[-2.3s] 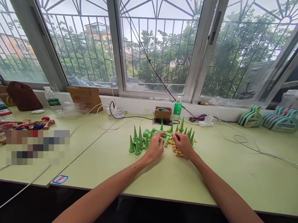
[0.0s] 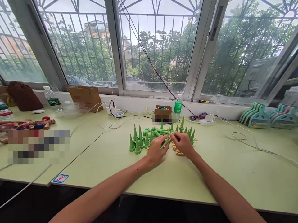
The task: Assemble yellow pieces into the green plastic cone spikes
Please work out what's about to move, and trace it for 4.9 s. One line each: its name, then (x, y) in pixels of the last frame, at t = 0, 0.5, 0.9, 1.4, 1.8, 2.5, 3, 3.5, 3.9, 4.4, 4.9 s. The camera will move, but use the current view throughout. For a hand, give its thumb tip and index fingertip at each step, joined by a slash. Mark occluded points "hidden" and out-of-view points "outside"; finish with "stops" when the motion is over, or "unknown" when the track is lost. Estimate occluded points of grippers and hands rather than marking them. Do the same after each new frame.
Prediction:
left hand: (169, 143)/(171, 139) (169, 141)/(172, 138) (169, 142)/(173, 140) (169, 142)/(172, 141) (169, 141)/(172, 141) (169, 141)/(172, 142) (169, 143)/(171, 145) (169, 145)/(170, 147) (171, 146)/(165, 149) stops
right hand: (171, 134)/(178, 142) (170, 135)/(176, 142) (170, 135)/(177, 142) (170, 135)/(176, 142) (170, 134)/(176, 142) (170, 136)/(177, 143) (169, 137)/(174, 146) (169, 136)/(177, 146) (170, 133)/(175, 142) (166, 140)/(168, 142) (166, 139)/(172, 145)

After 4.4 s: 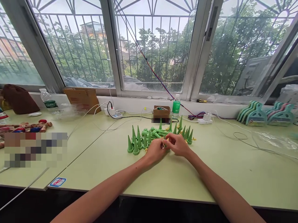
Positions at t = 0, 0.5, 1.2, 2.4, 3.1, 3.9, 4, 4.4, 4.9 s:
green plastic cone spike: (164, 146) (165, 145) (167, 137) (167, 126) stops
left hand: (168, 146)/(164, 149) (167, 147)/(165, 147) (171, 152)/(164, 157) (171, 154)/(165, 160) stops
right hand: (164, 140)/(166, 143) (165, 139)/(171, 145) (168, 133)/(171, 137) (166, 121)/(167, 124) (167, 124)/(167, 125) (174, 121)/(173, 120) (175, 121)/(173, 121) (176, 122)/(173, 120) (176, 124)/(173, 123)

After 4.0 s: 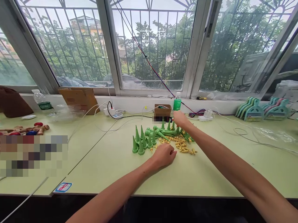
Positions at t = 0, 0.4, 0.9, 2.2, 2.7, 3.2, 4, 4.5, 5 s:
green plastic cone spike: hidden hidden hidden (173, 132) (172, 133) (172, 141) (167, 139) stops
left hand: (175, 152)/(170, 158) (175, 152)/(170, 158) (175, 153)/(170, 158) (175, 151)/(172, 156) (170, 139)/(171, 143) (174, 145)/(172, 147) (169, 141)/(169, 139) stops
right hand: (177, 119)/(174, 119) (177, 119)/(174, 118) (178, 122)/(175, 121) (176, 120)/(173, 120) (175, 123)/(172, 124) (175, 130)/(172, 132) (176, 139)/(174, 141) (177, 142)/(173, 142) (175, 142)/(171, 142)

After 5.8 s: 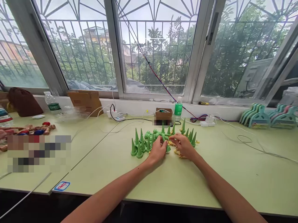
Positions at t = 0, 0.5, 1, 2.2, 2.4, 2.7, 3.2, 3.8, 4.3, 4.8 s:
right hand: (172, 139)/(168, 141) (170, 138)/(170, 140) (169, 139)/(169, 141) (169, 139)/(171, 143) (170, 139)/(172, 144) (170, 139)/(176, 146) (168, 141)/(170, 145) (168, 143)/(166, 142) (168, 143)/(169, 147) (169, 141)/(172, 148)

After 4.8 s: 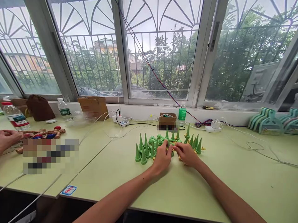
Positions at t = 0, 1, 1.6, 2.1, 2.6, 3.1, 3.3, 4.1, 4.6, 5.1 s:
green plastic cone spike: (170, 150) (170, 147) (173, 142) (174, 146) (177, 151) (176, 151) (174, 150) (171, 145) (175, 149) (175, 147)
small yellow valve piece: (173, 148) (174, 147) (178, 143) hidden hidden hidden hidden (176, 144) hidden hidden
left hand: (173, 145)/(170, 149) (175, 147)/(171, 149) (171, 143)/(171, 141) (172, 142)/(171, 142) (174, 145)/(172, 142) (175, 148)/(174, 143) (174, 148)/(174, 143) (168, 139)/(173, 155) (175, 144)/(173, 151) (177, 148)/(174, 150)
right hand: (174, 146)/(178, 153) (174, 145)/(181, 154) (179, 139)/(182, 148) (177, 141)/(180, 149) (177, 141)/(182, 149) (178, 141)/(184, 151) (178, 141)/(183, 151) (176, 142)/(180, 151) (177, 142)/(181, 150) (177, 142)/(182, 150)

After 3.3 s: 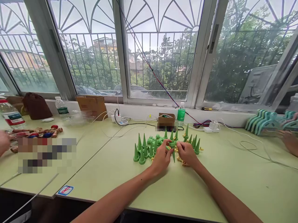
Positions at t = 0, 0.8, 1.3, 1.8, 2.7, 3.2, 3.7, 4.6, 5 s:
green plastic cone spike: (173, 150) (170, 146) (173, 149) (173, 147) (171, 144) (172, 145) (174, 150) (173, 150) (172, 147)
left hand: (173, 148)/(173, 143) (167, 140)/(171, 156) (173, 144)/(172, 151) (176, 148)/(172, 150) (172, 148)/(174, 141) (170, 141)/(171, 144) (172, 143)/(170, 144) (174, 148)/(173, 145) (173, 146)/(171, 140)

